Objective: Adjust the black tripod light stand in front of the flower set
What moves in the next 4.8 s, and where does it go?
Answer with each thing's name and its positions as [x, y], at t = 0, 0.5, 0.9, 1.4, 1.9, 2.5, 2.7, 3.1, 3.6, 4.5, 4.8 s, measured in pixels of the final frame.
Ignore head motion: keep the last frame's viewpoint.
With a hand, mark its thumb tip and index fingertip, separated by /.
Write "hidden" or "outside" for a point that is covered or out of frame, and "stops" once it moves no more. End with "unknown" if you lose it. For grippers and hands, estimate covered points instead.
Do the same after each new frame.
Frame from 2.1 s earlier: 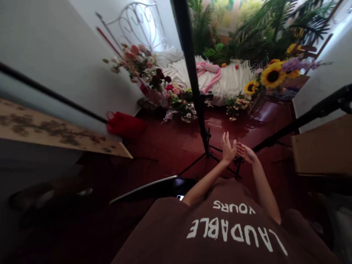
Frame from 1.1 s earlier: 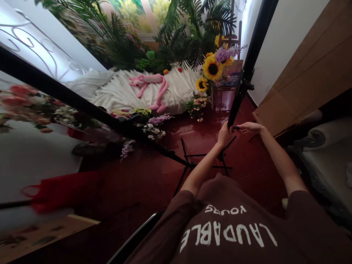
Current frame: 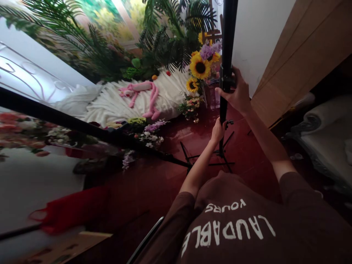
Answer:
black tripod light stand: [224, 95] [224, 101] [224, 102] [224, 104] [224, 103] [223, 110] stops
black tripod light stand: [115, 138] [115, 138] [115, 138] [115, 138] [115, 138] [115, 138] [115, 138] [125, 138] [122, 139] [118, 141] [128, 143]
left hand: [226, 121]/[223, 116] [226, 122]/[221, 114] [225, 122]/[222, 115] [226, 122]/[223, 115] [226, 122]/[223, 116] [172, 160]/[163, 162] [155, 152]/[159, 150] [157, 151]/[160, 149] [158, 150]/[159, 149] [160, 151]/[159, 149] [161, 151]/[159, 149]
right hand: [213, 90]/[225, 67] [216, 112]/[222, 97] [228, 125]/[228, 115] [230, 119]/[230, 115] [230, 117]/[230, 116] [224, 146]/[222, 145] [215, 150]/[212, 150] [188, 156]/[187, 161] [165, 154]/[168, 155] [128, 151]/[126, 136] [143, 157]/[146, 146]

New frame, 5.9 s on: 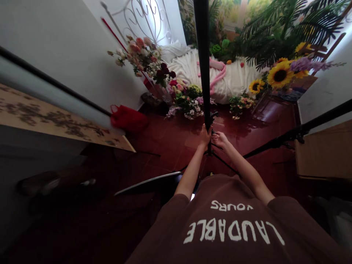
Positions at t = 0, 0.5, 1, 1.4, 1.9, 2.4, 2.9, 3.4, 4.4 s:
black tripod light stand: [293, 133] [293, 133] [293, 133] [303, 125] [301, 126] [300, 126] [306, 121] [301, 121] [276, 145]
left hand: [211, 126]/[209, 125] [209, 133]/[206, 129] [252, 149]/[249, 142] [284, 144]/[283, 136] [282, 144]/[281, 137] [280, 142]/[281, 137] [282, 142]/[281, 138] [281, 141]/[281, 138] [261, 149]/[259, 144]
right hand: [213, 130]/[215, 131] [229, 141]/[228, 138] [278, 155]/[274, 153] [286, 147]/[283, 143] [285, 146]/[287, 146] [282, 137]/[283, 137] [315, 121]/[312, 118] [291, 147]/[292, 143] [286, 142]/[286, 141]

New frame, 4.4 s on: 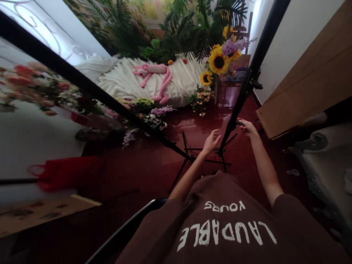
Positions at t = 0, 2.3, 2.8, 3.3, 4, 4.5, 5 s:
right hand: [238, 120]/[238, 119] [241, 120]/[243, 126] [244, 119]/[245, 126] [225, 136]/[226, 136] [173, 139]/[172, 145] [168, 146]/[171, 143] [156, 143]/[159, 136]

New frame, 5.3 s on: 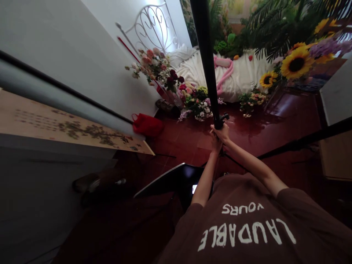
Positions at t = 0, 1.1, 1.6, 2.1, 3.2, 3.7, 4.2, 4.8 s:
black tripod light stand: [311, 139] [311, 139] [311, 139] [311, 139] [311, 139] outside [351, 125] outside
left hand: [221, 133]/[215, 128] [221, 130]/[219, 129] [222, 130]/[219, 129] [222, 130]/[220, 128] [299, 144]/[302, 134] [304, 144]/[302, 139] stops
right hand: [211, 125]/[215, 126] [224, 145]/[223, 137] [224, 133]/[226, 135] [225, 136]/[221, 135] [316, 148]/[310, 150] [310, 150]/[311, 148] [312, 150]/[306, 151] outside

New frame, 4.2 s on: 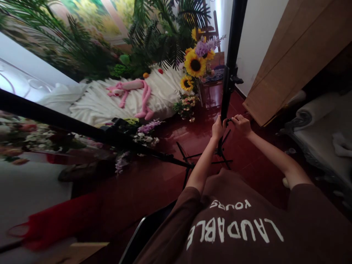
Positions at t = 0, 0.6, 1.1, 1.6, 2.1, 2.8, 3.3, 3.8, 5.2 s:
black tripod light stand: [226, 95] [226, 94] [226, 98] [225, 101] [226, 102] [225, 102] [227, 107] stops
left hand: [226, 119]/[224, 117] [226, 119]/[224, 116] [225, 120]/[224, 115] [225, 120]/[224, 115] [226, 120]/[224, 116] [225, 120]/[224, 116] [207, 143]/[207, 143] [155, 157]/[155, 155] unknown
right hand: [232, 120]/[230, 123] [222, 92]/[235, 69] [219, 82]/[223, 73] [217, 107]/[217, 104] [226, 122]/[226, 114] [229, 116]/[230, 112] [235, 122]/[230, 125] [191, 141]/[193, 147] unknown

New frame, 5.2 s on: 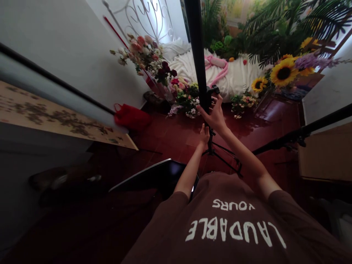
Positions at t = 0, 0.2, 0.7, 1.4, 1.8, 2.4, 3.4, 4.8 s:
black tripod light stand: [295, 136] [295, 136] [295, 136] [295, 136] [295, 136] [295, 136] [295, 136] [299, 128]
black tripod light stand: hidden [205, 98] [206, 107] [206, 107] [206, 108] [206, 108] [196, 102] [196, 102]

